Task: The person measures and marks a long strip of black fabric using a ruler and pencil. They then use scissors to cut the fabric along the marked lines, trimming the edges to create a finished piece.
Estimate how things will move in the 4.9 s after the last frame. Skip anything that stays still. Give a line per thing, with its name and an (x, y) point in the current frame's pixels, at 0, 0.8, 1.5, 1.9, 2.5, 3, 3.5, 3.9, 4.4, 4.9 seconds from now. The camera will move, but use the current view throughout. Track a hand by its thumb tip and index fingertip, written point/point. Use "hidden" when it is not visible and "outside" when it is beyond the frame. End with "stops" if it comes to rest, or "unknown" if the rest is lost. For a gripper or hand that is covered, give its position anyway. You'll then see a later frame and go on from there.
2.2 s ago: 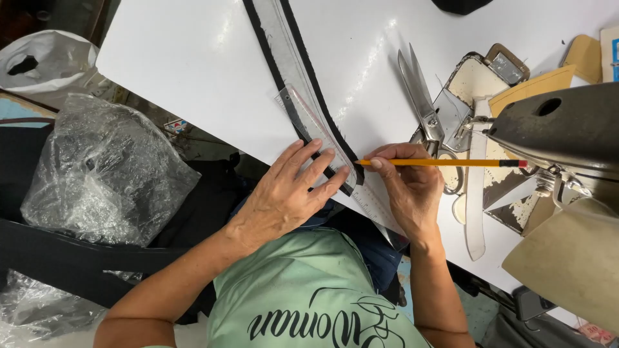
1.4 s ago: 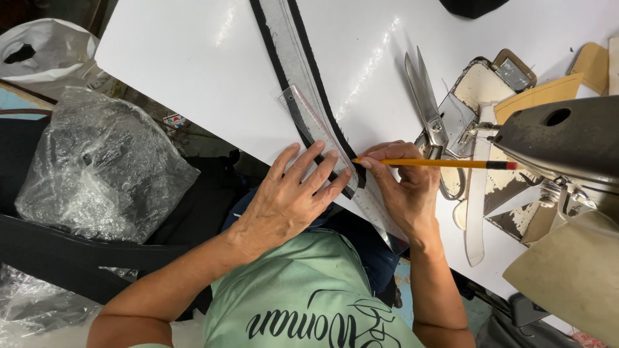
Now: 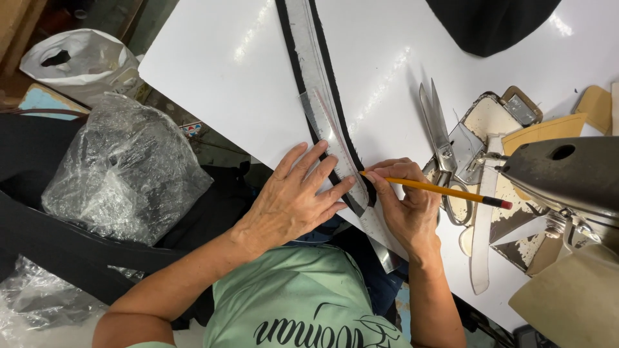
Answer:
yellow pencil: (435, 189) (421, 163) (423, 161) (423, 159) (412, 130) (410, 117) (412, 120) (413, 120) (414, 121) (404, 79)
clear plastic ruler: (349, 179) (345, 177) (337, 164) (337, 161) (335, 162) (334, 161) (330, 138) (329, 135) stops
left hand: (349, 200)/(350, 179) (346, 197)/(349, 178) (337, 181)/(340, 161) (336, 180)/(340, 160) (337, 181)/(339, 161) (339, 182)/(336, 160) (329, 156)/(329, 132) (329, 150)/(330, 128) (328, 149)/(330, 127) (326, 154)/(327, 129)
right hand: (372, 176)/(379, 174) (355, 151)/(360, 151) (356, 150)/(361, 152) (357, 150)/(361, 149) (346, 118)/(350, 119) (345, 110)/(349, 112) (347, 111)/(349, 114) (348, 111)/(352, 113) (348, 112)/(351, 113) (336, 80)/(339, 81)

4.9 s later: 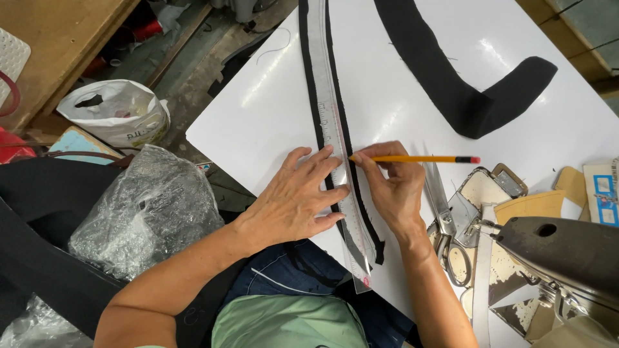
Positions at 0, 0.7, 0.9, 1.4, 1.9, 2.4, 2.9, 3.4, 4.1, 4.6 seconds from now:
yellow pencil: (414, 159) (410, 197) (409, 201) (409, 210) (410, 212) (408, 213) (409, 211) (412, 210) (415, 206) (410, 164)
clear plastic ruler: (343, 195) (350, 246) (350, 239) (343, 220) (342, 219) (340, 219) (340, 217) (341, 215) (340, 208) (339, 208)
black fabric strip with white interfacing: (328, 120) (332, 164) stops
left hand: (343, 213)/(345, 192) (354, 254)/(349, 237) (355, 230)/(347, 211) (348, 214)/(338, 181) (347, 210)/(338, 178) (343, 210)/(336, 179) (343, 209)/(337, 175) (346, 206)/(339, 173) (346, 203)/(338, 170) (346, 205)/(336, 168)
right hand: (357, 154)/(359, 155) (358, 188)/(360, 189) (358, 190)/(361, 191) (356, 196)/(358, 199) (356, 199)/(356, 200) (354, 200)/(355, 200) (355, 199)/(357, 198) (358, 198)/(357, 196) (357, 195)/(358, 192) (351, 159)/(355, 159)

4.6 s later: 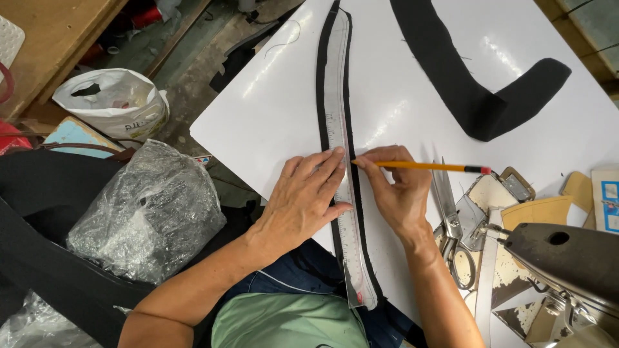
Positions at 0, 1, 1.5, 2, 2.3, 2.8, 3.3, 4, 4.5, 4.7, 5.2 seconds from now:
yellow pencil: (421, 165) (411, 190) (412, 193) (417, 197) (418, 172) (440, 127) (415, 132) (366, 139) stops
clear plastic ruler: (345, 208) (349, 232) (346, 212) (344, 211) (343, 210) (344, 210) (346, 209) (352, 204) (352, 203) (353, 203) (346, 203)
black fabric strip with white interfacing: (339, 157) (345, 195) (343, 183) stops
cream tailor's chalk: (471, 304) hidden hidden hidden hidden hidden hidden hidden (483, 307) (492, 308) (487, 327)
narrow white strip: (486, 284) (486, 284) (486, 284) (486, 284) (486, 284) (486, 284) (486, 284) (493, 266) (496, 276) (503, 273) (503, 273)
left hand: (353, 205)/(344, 167) (354, 224)/(347, 187) (352, 203)/(345, 168) (351, 202)/(346, 167) (350, 203)/(344, 169) (353, 206)/(344, 168) (357, 206)/(346, 169) (359, 206)/(352, 173) (359, 205)/(354, 173) (359, 206)/(354, 174) (355, 207)/(345, 179)
right hand: (360, 158)/(364, 159) (362, 185)/(365, 188) (363, 187)/(363, 186) (363, 187)/(363, 185) (360, 171)/(364, 171) (381, 150)/(387, 149) (388, 172)/(405, 163) (498, 293)/(502, 281) (492, 328)/(493, 317) (491, 320)/(501, 309) (477, 316)/(492, 329)

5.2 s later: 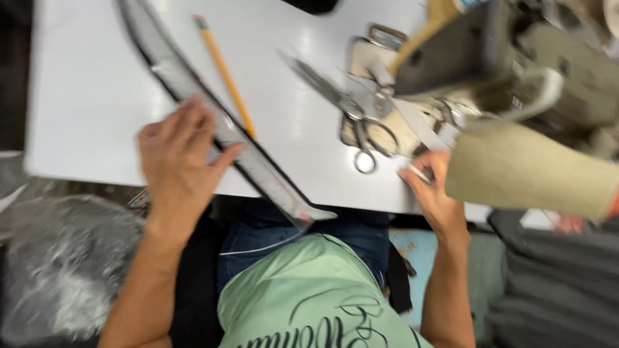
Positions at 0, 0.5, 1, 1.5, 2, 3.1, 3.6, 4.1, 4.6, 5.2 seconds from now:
yellow pencil: (225, 77) (225, 77) (225, 77) (225, 77) (225, 77) (225, 77) (240, 87) (253, 95) (307, 143) (280, 181)
clear plastic ruler: (232, 143) (236, 152) (232, 149) (230, 148) (228, 146) (239, 163) (247, 172) (251, 164) (264, 165) (266, 151)
black fabric strip with white interfacing: (215, 121) (215, 121) (215, 121) (215, 121) (215, 121) (226, 144) (235, 154) (236, 147) (248, 152) (245, 153)
cream tailor's chalk: (419, 173) (265, 126) (231, 106) (229, 106) (230, 106) (284, 101) (287, 104) (290, 107) stops
left hand: (246, 142)/(213, 122) (242, 143)/(208, 114) (240, 141)/(206, 112) (237, 140)/(204, 111) (235, 140)/(201, 110) (246, 156)/(213, 127) (253, 164)/(220, 135) (249, 153)/(220, 123) (271, 156)/(240, 128) (227, 123)/(216, 96)
right hand: (405, 170)/(420, 172) (252, 129)/(257, 118) (221, 107)/(222, 93) (217, 106)/(217, 93) (219, 105)/(218, 92) (280, 92)/(277, 84) (265, 109)/(258, 103) (288, 110)/(286, 106) (306, 178)/(303, 178) (302, 187)/(306, 165)

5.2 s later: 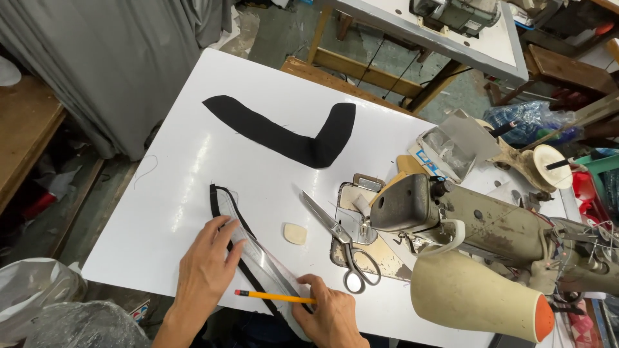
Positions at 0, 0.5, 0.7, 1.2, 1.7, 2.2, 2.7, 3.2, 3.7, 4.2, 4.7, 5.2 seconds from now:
yellow pencil: (279, 298) (267, 318) (253, 327) (231, 335) (238, 316) (258, 298) (219, 312) (212, 319) outside outside outside (228, 315)
clear plastic ruler: (269, 268) (268, 257) (259, 257) (251, 265) (250, 263) (253, 279) (245, 277) (242, 269) (241, 266) (235, 271) (232, 272) (237, 271)
left hand: (241, 243)/(236, 222) (234, 237)/(224, 215) (231, 232)/(221, 212) (224, 226)/(220, 209) (238, 240)/(231, 220) (247, 259)/(226, 226) (241, 256)/(224, 225) (234, 246)/(219, 221) (232, 245)/(216, 218) stops
right hand: (298, 305)/(303, 282) (306, 287)/(299, 295) (290, 290)/(288, 281) (252, 314)/(263, 300) (267, 313)/(270, 276) (316, 285)/(287, 278) (263, 292)/(252, 276) (257, 305)/(249, 287) outside/(255, 325) outside/(255, 338) (264, 347)/(260, 337) (275, 302)/(266, 292)

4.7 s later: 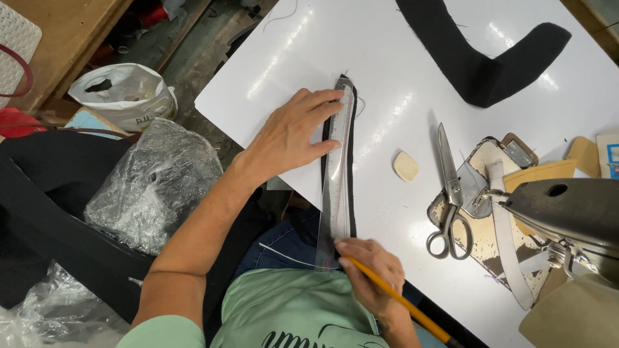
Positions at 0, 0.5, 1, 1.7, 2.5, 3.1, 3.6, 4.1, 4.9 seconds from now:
yellow pencil: (397, 297) (412, 270) (433, 168) (418, 160) (419, 138) (418, 140) (424, 116) (424, 101) (382, 263)
clear plastic ruler: (336, 174) (336, 174) (337, 172) (336, 168) (334, 170) (330, 168) (330, 169) (329, 172) (345, 183)
left hand: (335, 144)/(341, 106) (337, 145)/(342, 108) (338, 142)/(346, 108) (339, 141)/(344, 109) (338, 140)/(343, 112) (338, 137)/(344, 107) (335, 136)/(343, 107) (334, 138)/(342, 109) (346, 151)/(354, 116)
right hand: (342, 259)/(342, 249) (367, 225)/(362, 211) (370, 147)/(368, 145) (360, 138)/(359, 137) (360, 120)/(357, 120) (361, 123)/(359, 121) (364, 105)/(361, 106) (362, 93)/(361, 93) (338, 267)/(327, 272)

